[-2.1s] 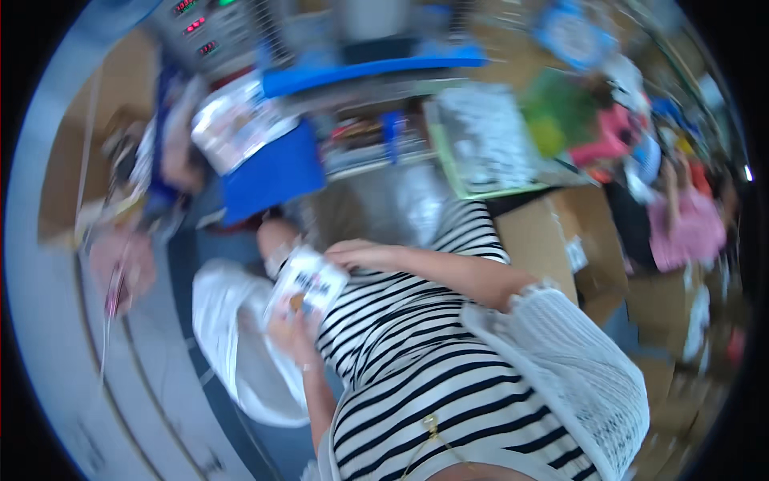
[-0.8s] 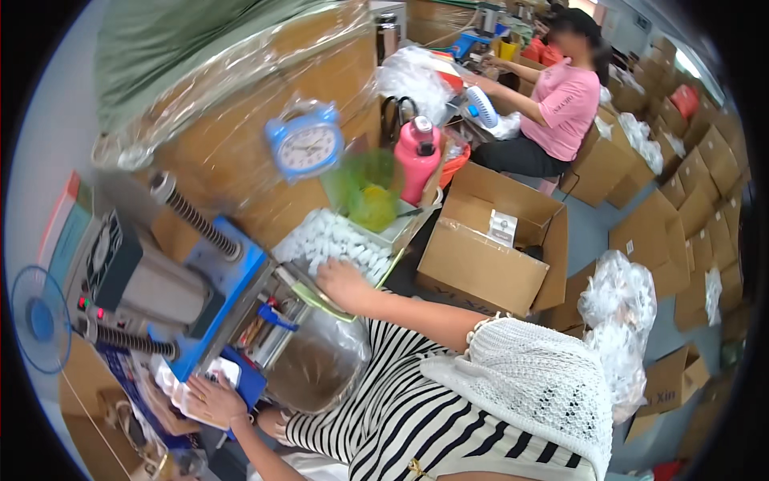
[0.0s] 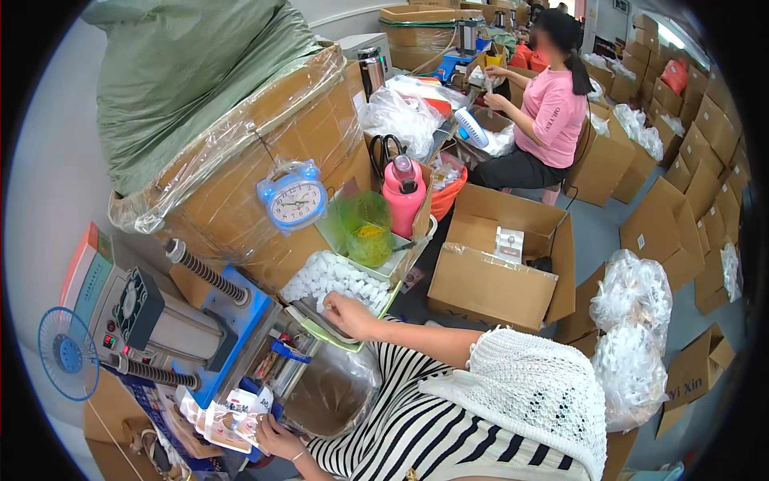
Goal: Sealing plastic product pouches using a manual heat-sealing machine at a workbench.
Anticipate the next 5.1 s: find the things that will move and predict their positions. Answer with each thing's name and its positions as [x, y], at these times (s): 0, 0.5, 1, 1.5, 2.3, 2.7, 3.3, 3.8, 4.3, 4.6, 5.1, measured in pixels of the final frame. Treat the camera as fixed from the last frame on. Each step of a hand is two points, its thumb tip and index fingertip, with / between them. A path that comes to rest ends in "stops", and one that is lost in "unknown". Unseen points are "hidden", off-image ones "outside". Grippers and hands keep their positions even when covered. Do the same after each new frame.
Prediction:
printed plastic pouch: [244, 423] [315, 389] [328, 390] [327, 389] [331, 395] [322, 396] [297, 376] [310, 380] stops
printed plastic pouch: hidden [233, 420] [233, 420] [233, 420] [233, 420] [233, 420] [233, 420] [233, 420] [265, 417] stops
white plastic spout: hidden [298, 349] [295, 359] [299, 364] [301, 373] [302, 368] hidden hidden hidden hidden hidden
left hand: [273, 420]/[262, 416] [320, 392]/[321, 395] [315, 392]/[318, 389] [317, 391]/[321, 388] [319, 398]/[320, 392] [322, 395]/[326, 394] [294, 374]/[300, 376] [278, 405]/[248, 407] [282, 420]/[272, 413] [276, 424]/[269, 416] [275, 425]/[267, 417]
right hand: [327, 311]/[329, 308] [298, 348]/[288, 345] [295, 365]/[293, 360] [304, 340]/[302, 328] [328, 324]/[328, 320] [338, 318]/[331, 312] [338, 315]/[330, 308] [333, 330]/[324, 320] stops

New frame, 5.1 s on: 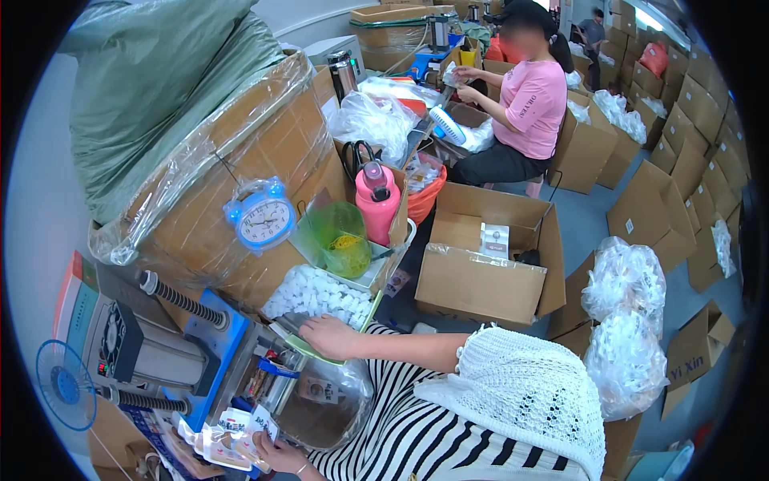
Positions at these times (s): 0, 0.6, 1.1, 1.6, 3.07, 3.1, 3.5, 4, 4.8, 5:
printed plastic pouch: [262, 435] [299, 404] [297, 399] [291, 394] [291, 394] [291, 394] [291, 394] hidden hidden hidden
printed plastic pouch: [228, 439] [228, 439] [228, 439] [228, 439] [228, 439] [228, 439] [254, 436] [310, 399] [291, 394] [291, 394]
printed plastic pouch: hidden hidden hidden hidden hidden hidden [228, 438] [228, 438] [252, 433] [248, 433]
white plastic spout: hidden hidden hidden hidden hidden hidden [304, 327] [282, 378] hidden hidden
left hand: [271, 441]/[263, 433] [310, 405]/[312, 407] [291, 396]/[296, 394] [256, 415]/[240, 423] [258, 411]/[247, 417] [258, 414]/[246, 420] [272, 440]/[265, 440] [303, 398]/[307, 401] [273, 427]/[262, 428] [268, 433]/[260, 433]
right hand: [313, 343]/[310, 337] [280, 373]/[271, 373] [293, 354]/[284, 348] [313, 326]/[305, 319] [317, 323]/[308, 316] [314, 321]/[305, 314] [303, 325]/[298, 318] [281, 377]/[275, 372] [316, 314]/[310, 312] [306, 316]/[303, 315]

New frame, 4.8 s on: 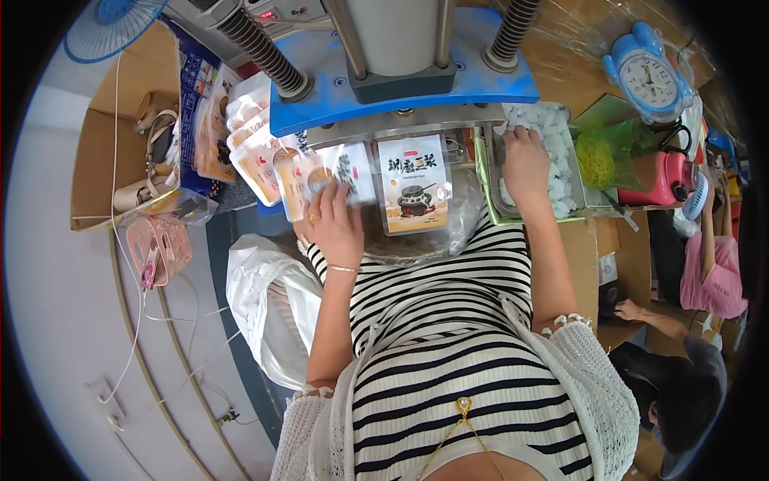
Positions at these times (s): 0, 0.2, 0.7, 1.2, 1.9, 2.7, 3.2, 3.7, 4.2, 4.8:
printed plastic pouch: [324, 179] [320, 176] [424, 216] [416, 184] [387, 179] [387, 179] hidden hidden hidden hidden
printed plastic pouch: hidden [287, 162] [287, 162] [287, 162] [333, 179] [360, 194] [443, 237] [451, 237] [467, 240] [433, 221]
white plastic spout: hidden [501, 130] [433, 167] hidden hidden hidden hidden hidden hidden hidden
white plastic spout: hidden hidden hidden hidden hidden [480, 142] [425, 165] [415, 170] [415, 170] [426, 174]
left hand: [349, 191]/[338, 182] [340, 194]/[332, 186] [421, 208]/[419, 210] [407, 166]/[410, 170] [325, 198]/[326, 180] [333, 194]/[331, 191] [395, 206]/[395, 205] [393, 205]/[391, 200] [402, 215]/[399, 207] [421, 217]/[419, 215]
right hand: [514, 151]/[510, 143] [511, 144]/[508, 139] [437, 157]/[430, 147] [497, 137]/[495, 127] [485, 143]/[488, 134] [476, 151]/[483, 143] [425, 179]/[424, 166] [416, 187]/[417, 170] [420, 188]/[420, 165] [512, 153]/[514, 132]

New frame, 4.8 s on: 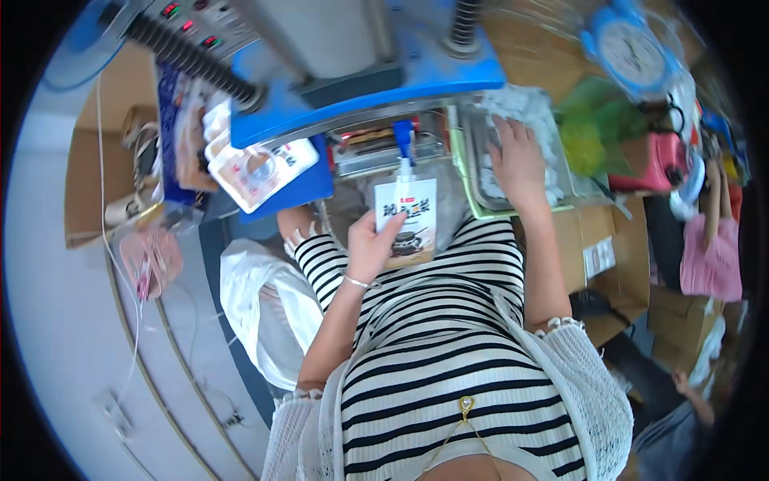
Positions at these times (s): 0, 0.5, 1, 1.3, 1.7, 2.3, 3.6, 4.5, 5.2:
printed plastic pouch: [406, 222] [386, 184] [367, 194] [367, 194] [367, 194] [367, 194] hidden hidden hidden
printed plastic pouch: [264, 167] [264, 167] [310, 185] [337, 203] [273, 189] [304, 191] [396, 203] [391, 179] hidden
printed plastic pouch: hidden hidden hidden [266, 175] [266, 175] [266, 175] [266, 175] [294, 194] [407, 213]
white plastic spout: hidden hidden [500, 132] [448, 160] [423, 161] [425, 177] [392, 143] hidden hidden
white plastic spout: hidden hidden hidden hidden hidden hidden hidden [485, 97] [410, 168]
left hand: [401, 216]/[400, 213] [385, 167]/[388, 167] [339, 201]/[314, 184] [343, 214]/[329, 208] [277, 211]/[271, 204] [320, 209]/[320, 194] [388, 185]/[391, 188] [313, 197]/[305, 192] [407, 204]/[404, 205]
right hand: [494, 144]/[495, 122] [488, 148]/[482, 129] [502, 135]/[504, 119] [458, 158]/[453, 138] [428, 166]/[418, 145] [431, 176]/[423, 159] [433, 155]/[429, 142] [479, 117]/[480, 109] [411, 163]/[407, 158]

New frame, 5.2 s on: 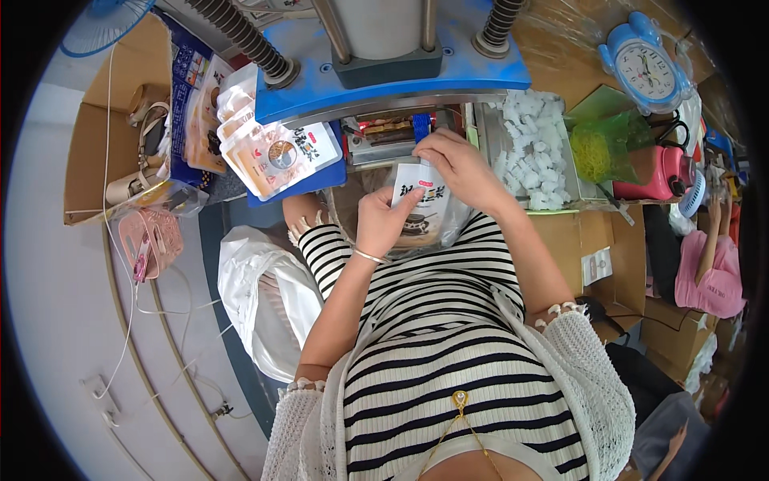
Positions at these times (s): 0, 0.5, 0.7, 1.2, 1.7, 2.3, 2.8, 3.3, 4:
printed plastic pouch: [418, 204] [401, 172] [398, 174] [398, 174] hidden hidden hidden hidden hidden
printed plastic pouch: [286, 154] [286, 154] [290, 152] [299, 154] [418, 207] [411, 199] [405, 178] [405, 178] hidden
printed plastic pouch: hidden hidden hidden hidden [301, 159] [301, 159] [303, 161] [406, 202] [406, 173]
white plastic spout: hidden hidden hidden [502, 121] [427, 148] [410, 141] hidden hidden hidden
white plastic spout: hidden hidden hidden hidden hidden hidden [493, 132] [426, 144] hidden
left hand: [418, 196]/[414, 197] [389, 156]/[383, 160] [339, 161]/[304, 146] [312, 183]/[306, 174] [410, 199]/[407, 200] [406, 188]/[407, 190] [343, 167]/[329, 164] [397, 201]/[392, 207] [361, 158]/[338, 156]
right hand: [427, 155]/[422, 150] [504, 136]/[505, 130] [486, 140]/[488, 131] [497, 131]/[498, 122] [435, 152]/[425, 138] [447, 153]/[442, 137] [495, 138]/[496, 125] [440, 145]/[430, 128] [496, 155]/[495, 142]

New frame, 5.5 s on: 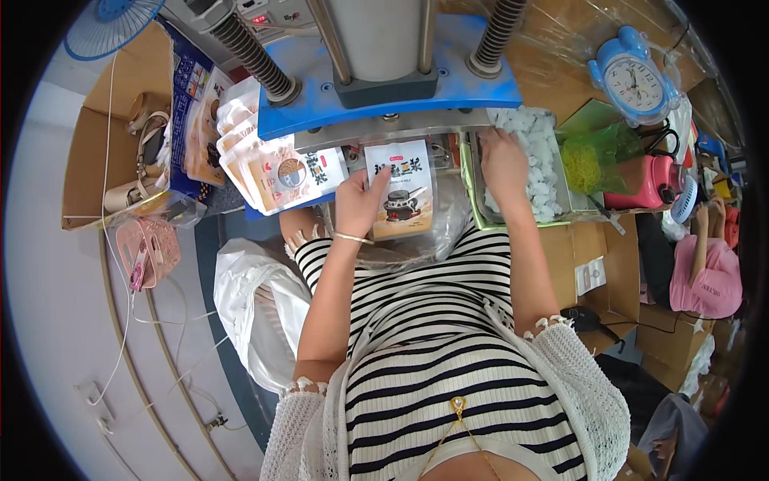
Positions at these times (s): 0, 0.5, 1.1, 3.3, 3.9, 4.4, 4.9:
printed plastic pouch: [299, 172] [340, 207] [297, 173] [378, 175] hidden hidden hidden
printed plastic pouch: hidden [289, 174] hidden [407, 217] [397, 191] [390, 189] hidden
printed plastic pouch: hidden hidden hidden [281, 161] [281, 161] [334, 181] [408, 211]
white plastic spout: hidden [450, 161] [426, 178] [392, 143] hidden hidden hidden
white plastic spout: hidden hidden hidden hidden hidden [486, 149] [422, 161]
left hand: [382, 174]/[376, 180] [339, 218]/[328, 211] [304, 188]/[302, 175] [405, 212]/[400, 214] [379, 178]/[359, 187] [330, 201]/[322, 191] [401, 212]/[398, 216]
right hand: [485, 139]/[487, 129] [459, 160]/[456, 144] [432, 181]/[424, 165] [417, 167]/[415, 152] [493, 166]/[494, 158] [475, 149]/[478, 142] [421, 165]/[418, 149]

